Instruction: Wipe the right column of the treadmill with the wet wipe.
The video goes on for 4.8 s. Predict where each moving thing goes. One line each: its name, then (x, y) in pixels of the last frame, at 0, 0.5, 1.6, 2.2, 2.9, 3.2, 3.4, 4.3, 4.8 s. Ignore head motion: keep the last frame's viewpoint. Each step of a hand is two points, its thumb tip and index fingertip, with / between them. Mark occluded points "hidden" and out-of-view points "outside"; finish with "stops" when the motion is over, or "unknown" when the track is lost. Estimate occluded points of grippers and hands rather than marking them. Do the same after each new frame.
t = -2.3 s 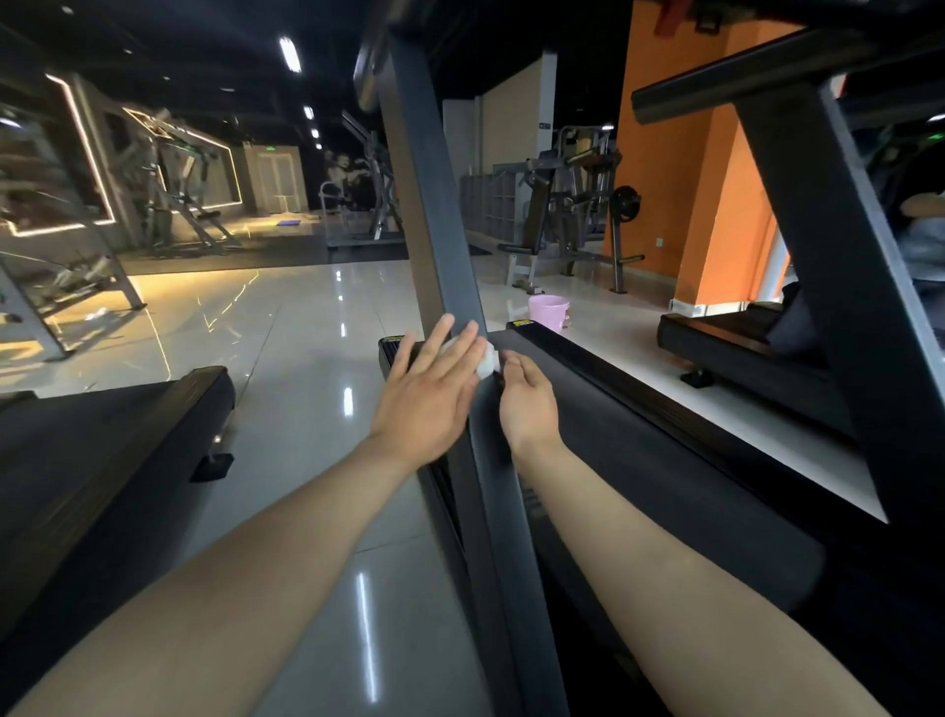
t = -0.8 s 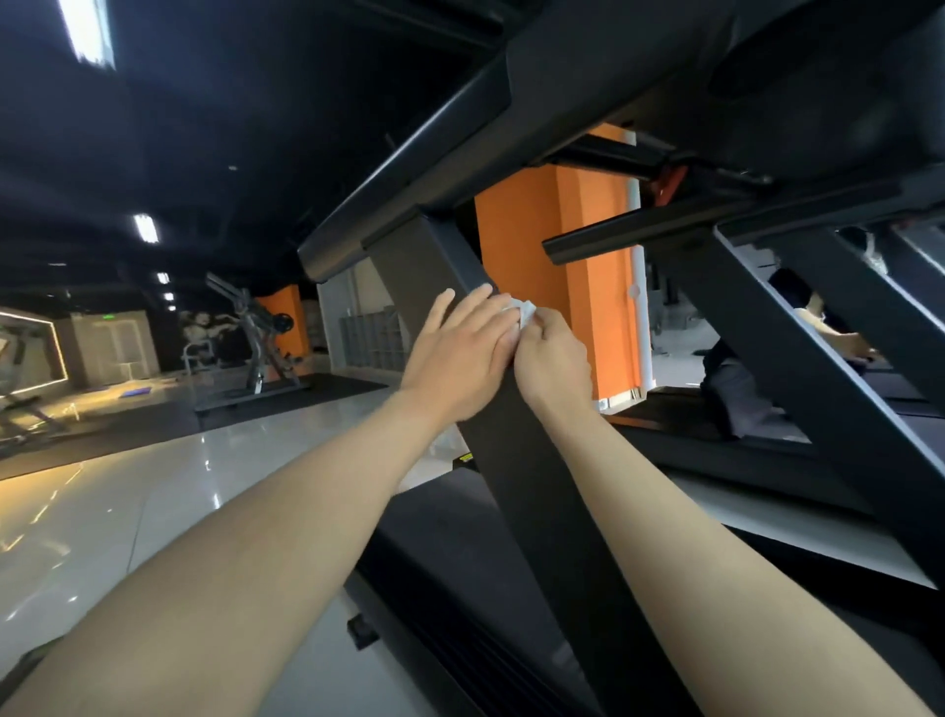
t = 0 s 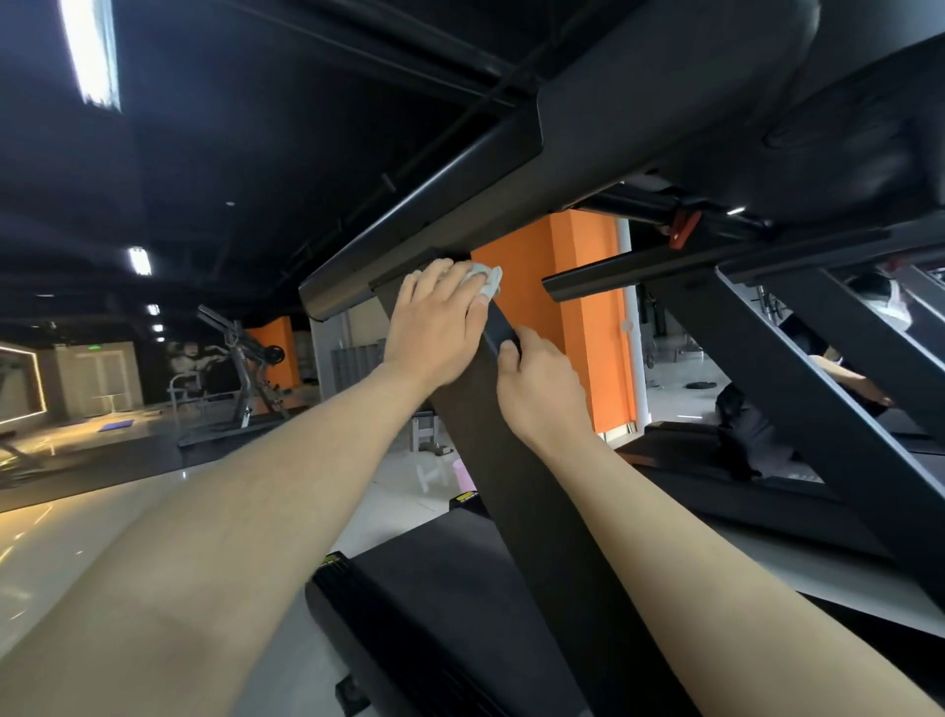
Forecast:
white wet wipe: (484, 279) (437, 279) (402, 306) (411, 313) (427, 321) (465, 293) (432, 353) (439, 397) (470, 438)
left hand: (471, 295)/(474, 278) (443, 309)/(435, 280) (418, 309)/(421, 315) (420, 325)/(407, 304) (436, 335)/(422, 307) (479, 321)/(461, 277) (450, 365)/(424, 335) (467, 419)/(438, 383) (499, 468)/(474, 424)
right hand: (512, 340)/(506, 342) (466, 325)/(463, 285) (436, 320)/(463, 276) (462, 322)/(459, 286) (481, 313)/(469, 287) (499, 311)/(484, 297) (491, 327)/(483, 303) (504, 363)/(504, 334) (535, 426)/(535, 382)

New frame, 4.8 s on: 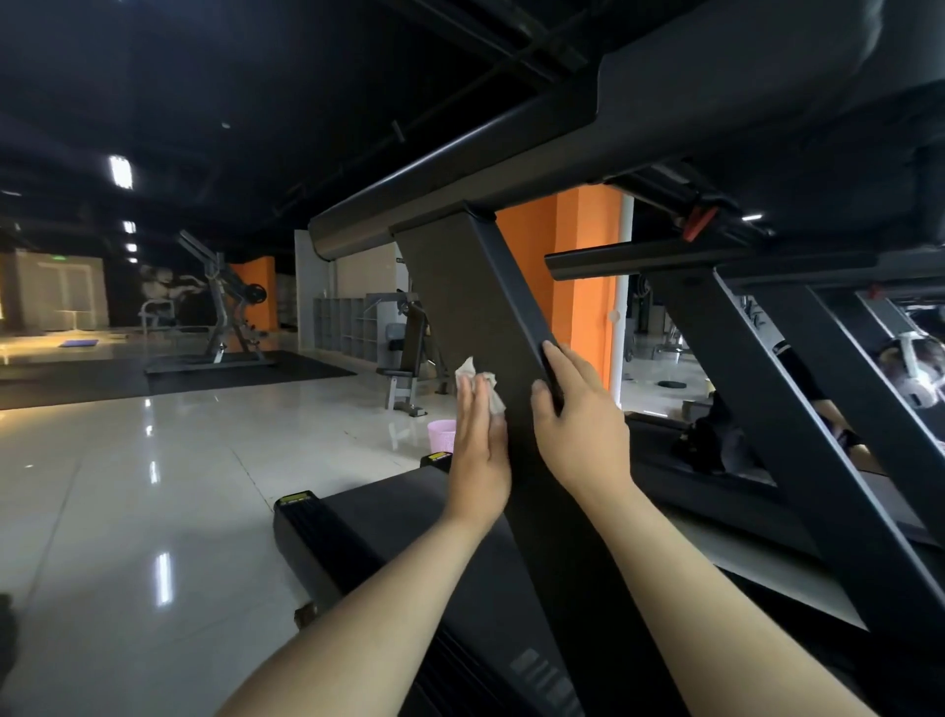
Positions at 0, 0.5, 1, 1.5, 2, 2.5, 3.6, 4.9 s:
white wet wipe: (477, 384) (534, 346) (513, 417) (525, 501) (577, 497) (636, 588) outside outside
left hand: (500, 416)/(483, 373) (553, 391)/(548, 340) (545, 452)/(530, 405) (563, 527)/(531, 483) (607, 536)/(591, 484) (669, 625)/(645, 567) outside outside
right hand: (543, 378)/(548, 340) (577, 386)/(554, 358) (578, 396)/(563, 367) (614, 484)/(611, 443) (633, 498)/(618, 457) (685, 605)/(666, 550) outside outside

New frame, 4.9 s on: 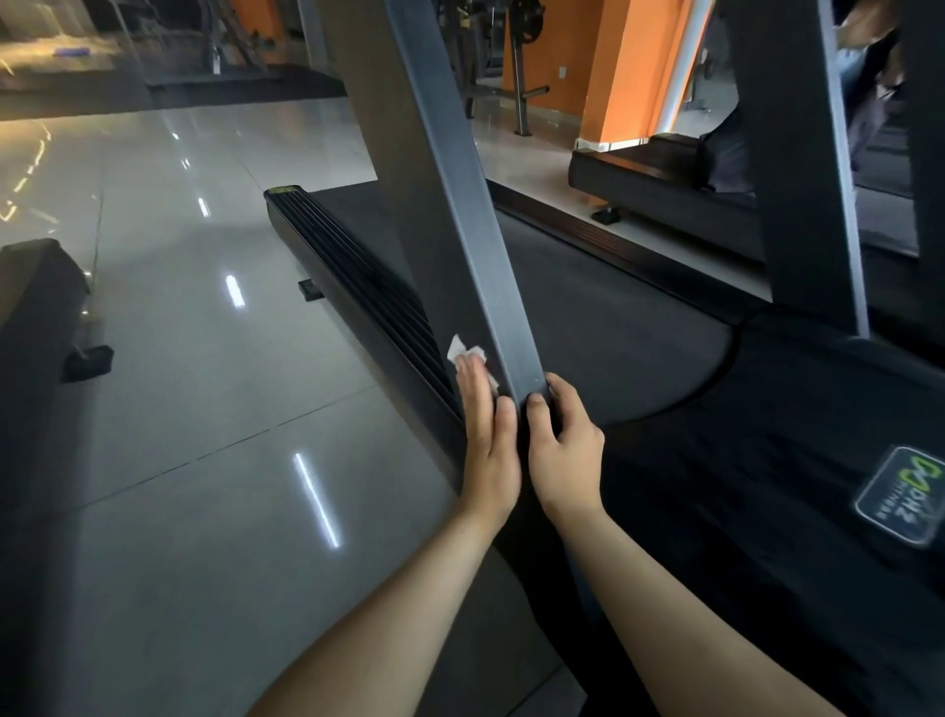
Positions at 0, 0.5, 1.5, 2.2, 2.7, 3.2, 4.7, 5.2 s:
white wet wipe: (468, 358) (493, 395) (485, 491) (537, 535) (532, 573) (535, 593) (589, 694) (537, 631)
left hand: (506, 397)/(476, 354) (525, 437)/(493, 390) (528, 493)/(500, 473) (574, 584)/(543, 534) (548, 597)/(510, 551) (545, 604)/(537, 584) (580, 687)/(583, 678) (535, 638)/(537, 622)
right hand: (539, 398)/(540, 376) (556, 431)/(540, 427) (575, 487)/(565, 470) (602, 523)/(583, 507) (577, 533)/(572, 507) (584, 539)/(578, 508) (620, 674)/(615, 646) outside

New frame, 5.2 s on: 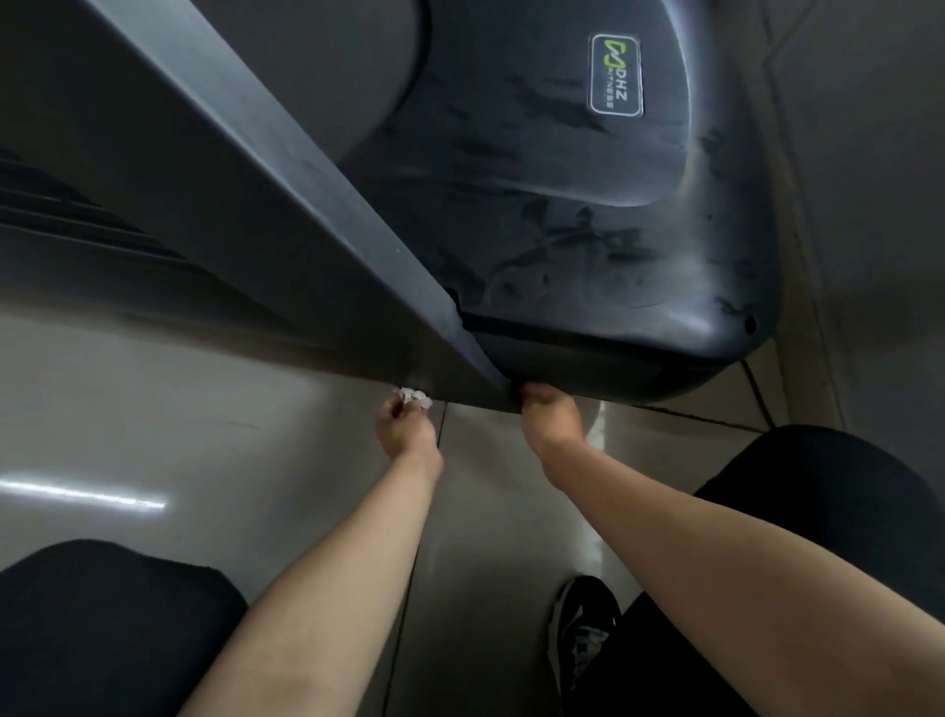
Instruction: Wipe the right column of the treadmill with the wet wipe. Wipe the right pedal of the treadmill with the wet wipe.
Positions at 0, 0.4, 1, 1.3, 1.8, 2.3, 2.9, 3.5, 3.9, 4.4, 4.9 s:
white wet wipe: (415, 399) (450, 399) (503, 398) (440, 380) (169, 348) outside outside outside outside outside outside
right hand: (530, 408)/(520, 390) (537, 420)/(529, 413) (531, 382)/(517, 380) (471, 398)/(455, 406) (189, 357)/(193, 335) outside outside outside outside outside outside

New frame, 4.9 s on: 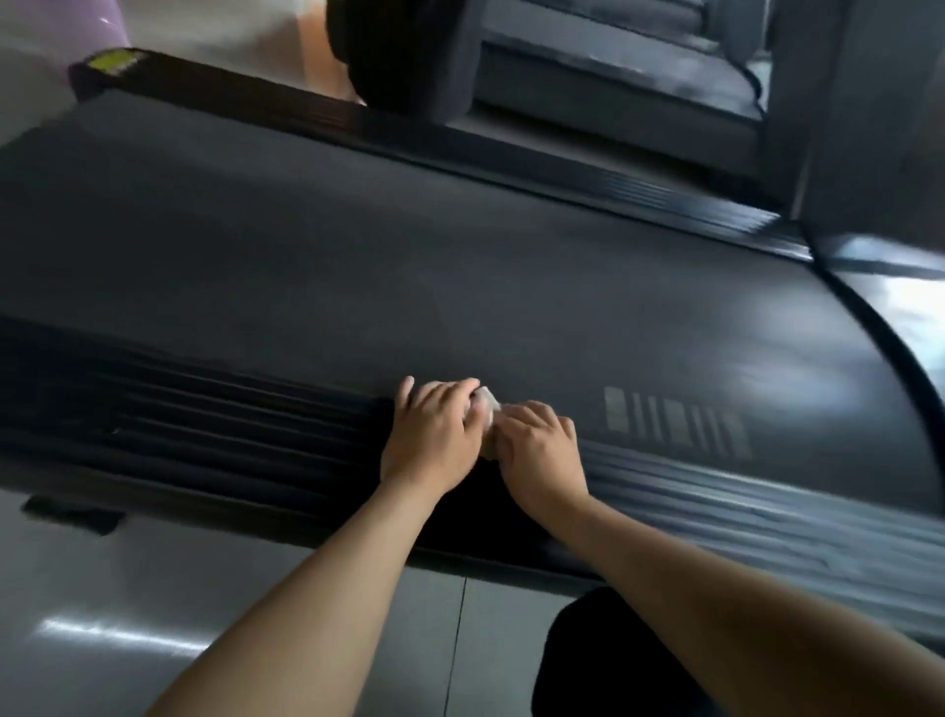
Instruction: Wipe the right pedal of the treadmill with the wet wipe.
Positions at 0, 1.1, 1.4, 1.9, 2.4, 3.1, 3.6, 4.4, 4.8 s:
white wet wipe: (486, 412) (841, 490) (928, 510) outside (935, 502) outside (936, 562) (905, 582) (877, 544)
left hand: (479, 401)/(472, 392) (825, 550)/(802, 482) (850, 571)/(832, 497) (881, 581)/(850, 500) (881, 583)/(853, 504) (877, 582)/(864, 514) (873, 582)/(862, 519) (850, 565)/(857, 514) (808, 502)/(830, 476)
right hand: (502, 434)/(488, 434) (831, 524)/(832, 500) (897, 525)/(902, 511) outside (914, 533)/(919, 506) outside (923, 603)/(939, 571) (885, 628)/(908, 588) (871, 606)/(861, 553)

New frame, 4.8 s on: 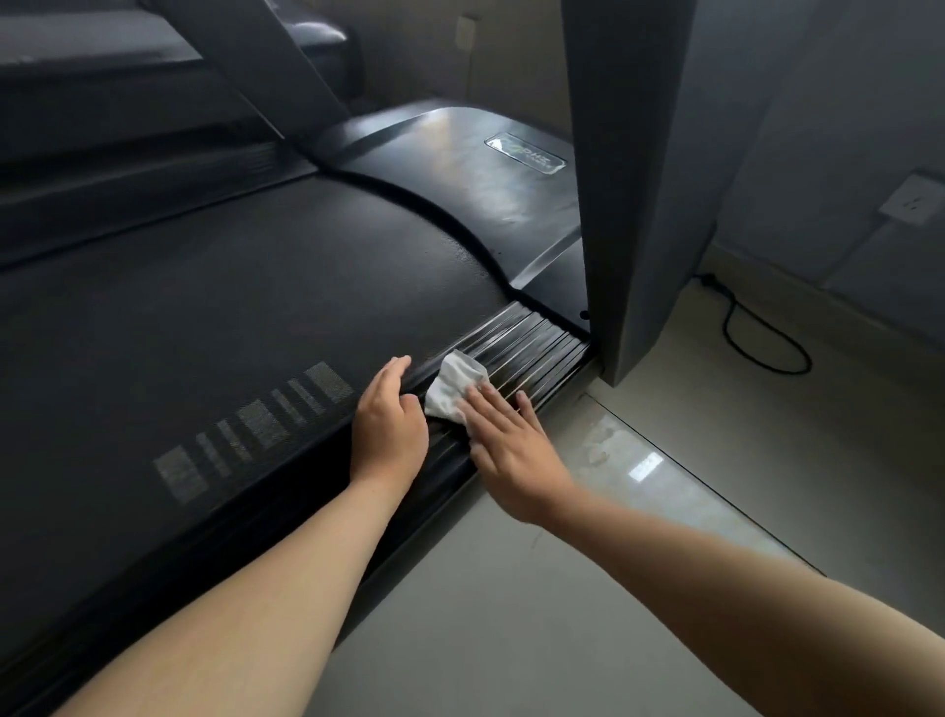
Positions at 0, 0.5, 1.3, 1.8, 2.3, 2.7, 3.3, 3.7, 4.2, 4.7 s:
white wet wipe: (455, 386) (456, 334) (491, 389) (592, 367) (604, 380) (609, 389) (602, 392) (609, 375) (571, 426) (578, 420)
left hand: (396, 398)/(401, 359) (378, 394)/(378, 356) (460, 406)/(465, 393) (558, 399)/(560, 358) (570, 383)/(577, 342) (568, 385)/(581, 341) (569, 383)/(578, 342) (568, 378)/(577, 344) (541, 407)/(539, 372) (541, 405)/(539, 374)
right hand: (477, 440)/(459, 397) (448, 368)/(445, 341) (494, 426)/(490, 406) (577, 387)/(581, 380) (597, 381)/(600, 376) (580, 392)/(581, 375) (591, 389)/(581, 386) (576, 384)/(594, 365) (546, 436)/(559, 422) (552, 425)/(564, 414)

